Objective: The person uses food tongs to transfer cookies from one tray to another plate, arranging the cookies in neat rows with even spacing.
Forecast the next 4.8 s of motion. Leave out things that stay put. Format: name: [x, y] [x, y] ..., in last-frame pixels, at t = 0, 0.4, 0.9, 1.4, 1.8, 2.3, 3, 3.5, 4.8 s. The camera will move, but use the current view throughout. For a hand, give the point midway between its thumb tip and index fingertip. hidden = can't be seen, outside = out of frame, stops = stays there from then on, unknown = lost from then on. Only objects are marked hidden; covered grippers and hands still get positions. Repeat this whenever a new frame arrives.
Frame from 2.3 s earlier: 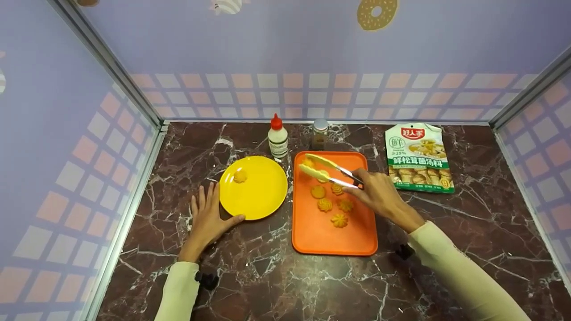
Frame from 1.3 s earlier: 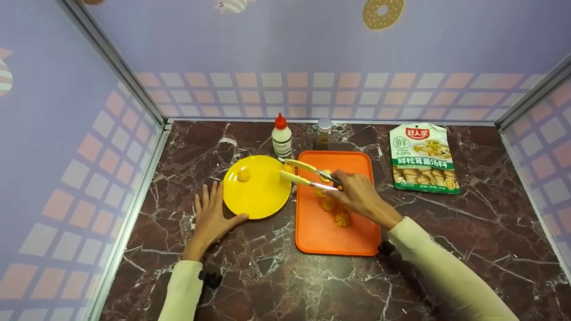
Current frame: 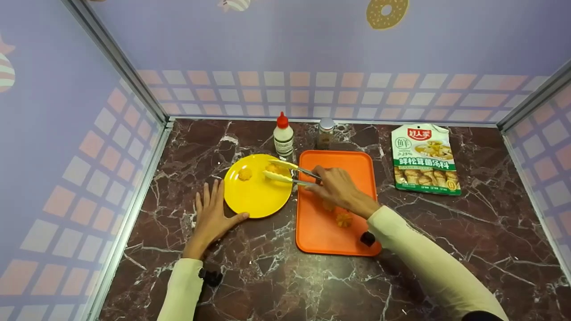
metal tongs with yellow tips: [294, 174] [288, 175] [285, 175] [284, 176] [282, 175] [282, 176] [292, 172] [306, 172] [348, 168]
golden swirl cookie: [272, 169] [266, 171] [263, 171] stops
right hand: [306, 179] [300, 179] [296, 177] [294, 177] [292, 178] [291, 178] [305, 175] [319, 172] [360, 171]

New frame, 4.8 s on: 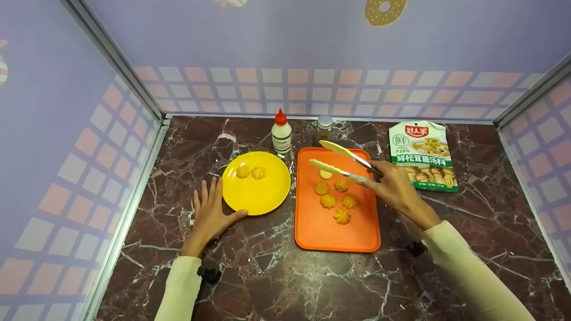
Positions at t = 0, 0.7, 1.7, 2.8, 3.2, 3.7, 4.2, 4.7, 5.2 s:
metal tongs with yellow tips: [346, 165] [359, 170] [370, 180] stops
right hand: [359, 168] [372, 177] [382, 186] [380, 183] [381, 182] [383, 179] [383, 182] stops

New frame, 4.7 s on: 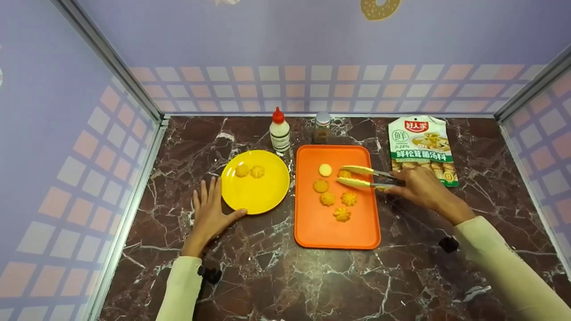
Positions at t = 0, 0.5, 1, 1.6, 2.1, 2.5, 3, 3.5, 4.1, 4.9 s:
metal tongs with yellow tips: [371, 178] [372, 177] [376, 174] [377, 171] [375, 170] [370, 168] [364, 167] [354, 165] [342, 164] [328, 165]
golden swirl cookie: [344, 175] [346, 173] [350, 169] [350, 166] [348, 163] [342, 162] [335, 160] [326, 159] [314, 158] [301, 162]
right hand: [383, 179] [384, 180] [388, 181] [388, 172] [388, 177] [384, 176] [377, 173] [369, 171] [355, 171] [339, 170]

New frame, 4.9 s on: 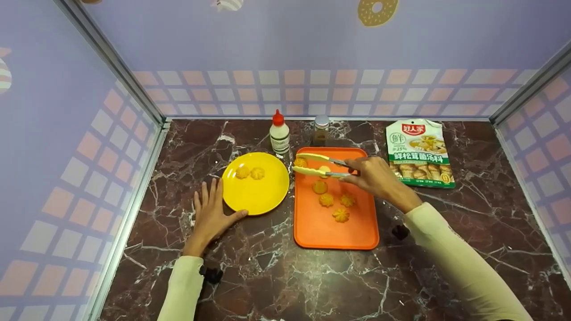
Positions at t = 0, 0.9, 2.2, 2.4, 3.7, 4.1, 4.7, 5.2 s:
metal tongs with yellow tips: [327, 167] [311, 171] [296, 171] [295, 172] [303, 168] [314, 167] [327, 168] [335, 170]
golden swirl cookie: [301, 163] [286, 170] [274, 171] stops
right hand: [338, 171] [321, 173] [308, 173] [307, 172] [315, 172] [326, 171] [338, 173] [346, 175]

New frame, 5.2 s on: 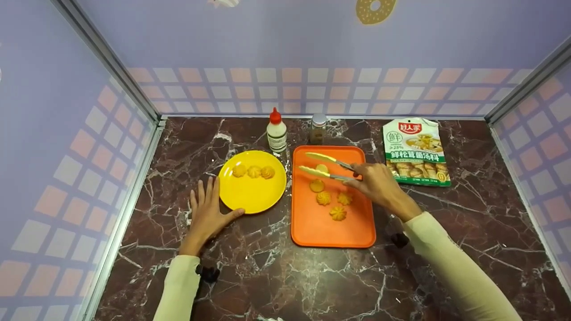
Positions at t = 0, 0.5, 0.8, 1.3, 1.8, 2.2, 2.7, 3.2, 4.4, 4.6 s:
metal tongs with yellow tips: [333, 169] [339, 171] [341, 172] [342, 173] [342, 174] [342, 174] [342, 175] [343, 175] stops
right hand: [343, 174] [349, 176] [351, 177] [352, 177] [352, 179] [352, 180] [351, 180] [352, 180] [357, 181] [357, 182]

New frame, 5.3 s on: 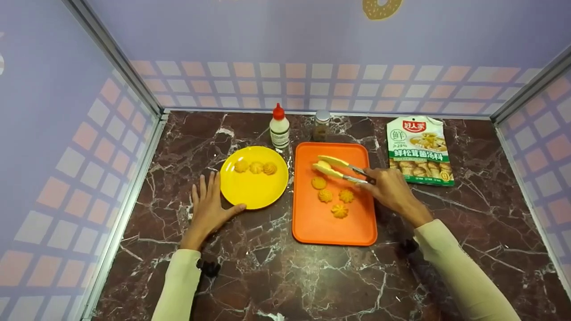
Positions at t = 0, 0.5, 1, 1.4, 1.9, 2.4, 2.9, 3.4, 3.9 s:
metal tongs with yellow tips: [344, 171] [338, 169] [331, 166] [325, 166] [317, 165] [307, 163] [296, 164] [285, 166] [276, 170]
smooth pale yellow round cookie: [323, 166] [316, 163] [309, 162] [303, 161] [294, 161] [284, 160] [274, 161] [263, 164] [253, 170]
right hand: [356, 176] [350, 176] [343, 174] [337, 173] [328, 170] [318, 169] [307, 169] [297, 171] [285, 173]

